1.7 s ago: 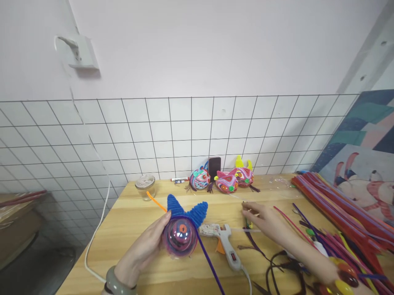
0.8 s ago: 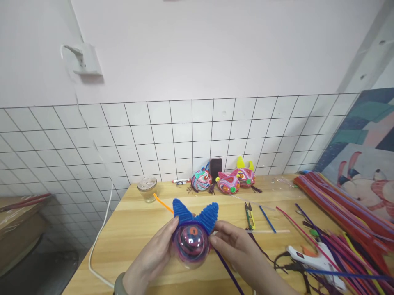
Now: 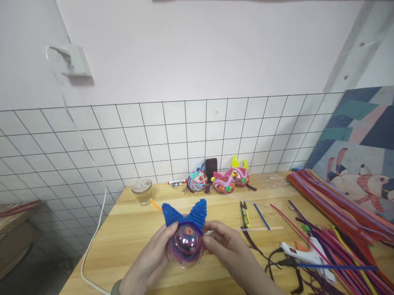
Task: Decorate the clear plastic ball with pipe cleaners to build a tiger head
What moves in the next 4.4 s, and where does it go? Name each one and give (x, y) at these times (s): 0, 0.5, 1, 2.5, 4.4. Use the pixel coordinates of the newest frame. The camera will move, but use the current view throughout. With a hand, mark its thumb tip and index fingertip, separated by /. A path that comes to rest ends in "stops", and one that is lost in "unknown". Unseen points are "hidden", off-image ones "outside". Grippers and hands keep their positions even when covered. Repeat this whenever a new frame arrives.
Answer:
clear plastic ball with blue ears: (187, 241) (174, 226) (165, 221) (166, 223) (170, 222)
purple pipe cleaner: (202, 234) (204, 233) (205, 228) (204, 233) (209, 230)
pink pipe-cleaner tiger head: (223, 183) (223, 183) (221, 182) (214, 185) (216, 186)
left hand: (179, 221)/(189, 224) (165, 208)/(177, 213) (155, 204)/(169, 206) (158, 206)/(170, 216) (152, 203)/(174, 203)
right hand: (202, 238)/(197, 232) (204, 222)/(200, 214) (217, 188)/(225, 177) (220, 191)/(222, 180) (220, 183)/(220, 182)

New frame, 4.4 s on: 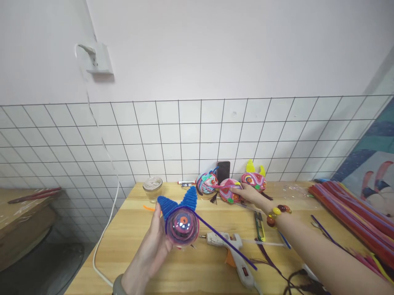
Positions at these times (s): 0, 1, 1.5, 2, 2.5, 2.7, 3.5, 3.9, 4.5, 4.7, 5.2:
clear plastic ball with blue ears: (182, 225) (182, 226) (183, 226) (187, 231) (190, 238) (192, 241) (194, 245) (195, 247) stops
purple pipe cleaner: (225, 240) (227, 240) (226, 240) (233, 252) (220, 247) (220, 249) (219, 250) (219, 250) (216, 246) (216, 245) (217, 242)
left hand: (165, 203)/(186, 206) (168, 204)/(186, 205) (168, 204)/(188, 204) (174, 208)/(192, 215) (183, 213)/(197, 225) (184, 215)/(196, 225) (186, 216)/(199, 220) (191, 220)/(199, 223) (183, 217)/(199, 221) (182, 215)/(199, 217) (181, 214)/(198, 215)
right hand: (233, 188)/(232, 187) (239, 191)/(238, 190) (243, 197)/(243, 196) (237, 232)/(230, 222) (234, 259)/(226, 251) (231, 258)/(225, 255) (225, 258)/(219, 261) (225, 258)/(219, 260) (221, 251)/(216, 258) (219, 250)/(214, 255) (220, 246)/(215, 254)

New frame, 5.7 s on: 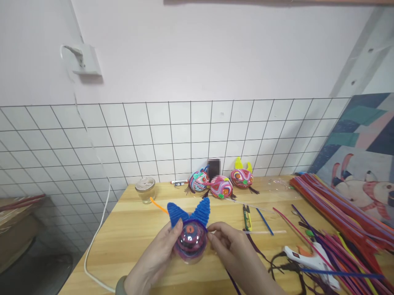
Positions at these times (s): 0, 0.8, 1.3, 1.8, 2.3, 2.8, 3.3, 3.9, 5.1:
purple pipe cleaner: (206, 232) (209, 233) (209, 233) (222, 263) (222, 263) (221, 263) (222, 266) stops
left hand: (184, 219)/(195, 219) (187, 221)/(195, 218) (188, 225)/(192, 212) (188, 227)/(194, 213) (189, 230)/(194, 213) (190, 229)/(195, 214) (191, 230)/(194, 212) (193, 233)/(196, 216) (198, 242)/(204, 221)
right hand: (209, 233)/(205, 237) (210, 235)/(204, 237) (210, 235)/(208, 244) (208, 234)/(210, 241) (208, 235)/(211, 240) (208, 232)/(211, 239) (209, 232)/(212, 240) (209, 233)/(212, 239) (211, 225)/(214, 240)

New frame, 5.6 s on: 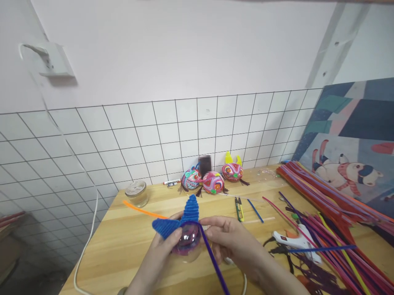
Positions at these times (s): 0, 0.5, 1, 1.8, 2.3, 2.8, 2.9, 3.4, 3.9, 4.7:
clear plastic ball with blue ears: (187, 238) (189, 244) (190, 249) (185, 247) (181, 245) (189, 237) stops
purple pipe cleaner: (213, 258) (180, 268) (161, 251) (162, 239) (156, 260) (165, 240) (170, 231) (172, 267) (163, 268) (161, 251)
left hand: (180, 226)/(185, 215) (177, 221)/(190, 215) (174, 226)/(190, 225) (172, 224)/(184, 219) (165, 218)/(170, 232) (173, 226)/(180, 221) (176, 230)/(182, 218) (194, 246)/(189, 215) (183, 209)/(194, 216) (187, 212)/(192, 217)
right hand: (203, 231)/(197, 226) (201, 238)/(202, 240) (202, 236)/(209, 238) (198, 238)/(188, 231) (195, 245)/(186, 230) (201, 237)/(192, 224) (202, 236)/(194, 226) (204, 241)/(198, 232) (205, 247)/(197, 234) (204, 245)/(195, 228)

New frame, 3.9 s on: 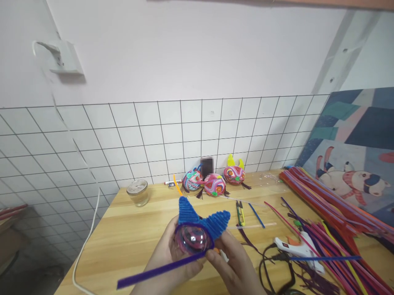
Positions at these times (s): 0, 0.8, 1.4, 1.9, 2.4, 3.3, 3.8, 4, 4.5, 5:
clear plastic ball with blue ears: (194, 240) (193, 240) (193, 240) (192, 240) (194, 241) (196, 249) stops
purple pipe cleaner: (164, 269) (162, 251) (163, 253) (164, 245) (165, 241) (187, 275) (189, 276) (185, 276) (198, 271) (195, 275)
left hand: (185, 210)/(196, 217) (189, 213)/(194, 218) (198, 244)/(194, 218) (195, 250)/(194, 219) (206, 249)/(197, 220) (196, 252)/(204, 223) (201, 252)/(206, 223) (198, 251)/(206, 223) (201, 272)/(209, 225) (200, 268)/(206, 222)
right hand: (206, 249)/(198, 236) (205, 248)/(197, 229) (207, 248)/(198, 227) (206, 249)/(197, 231) (203, 249)/(197, 224) (206, 258)/(198, 236) (206, 262)/(200, 234) (206, 261)/(199, 234) (207, 260)/(199, 239) (207, 256)/(198, 238)

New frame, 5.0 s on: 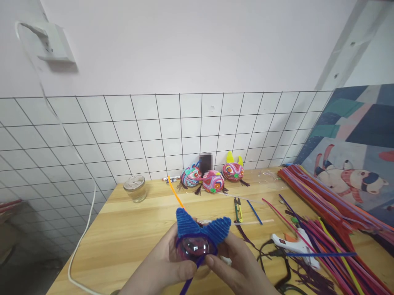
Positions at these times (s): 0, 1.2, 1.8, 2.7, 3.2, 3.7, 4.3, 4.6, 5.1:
purple pipe cleaner: (192, 275) (195, 286) (193, 289) (189, 290) (188, 292) stops
left hand: (197, 268)/(205, 220) (206, 275)/(208, 224) (208, 275)/(208, 224) (210, 267)/(207, 225) (210, 266)/(206, 225) (207, 264)/(204, 225) (206, 263)/(203, 226) (208, 262)/(203, 226) (209, 260)/(202, 227)
right hand: (204, 255)/(195, 236) (204, 253)/(196, 236) (205, 252)/(198, 232) (205, 254)/(198, 231) (206, 252)/(198, 232) (209, 249)/(199, 229) (211, 250)/(198, 228) (210, 254)/(199, 226) (208, 253)/(199, 226)

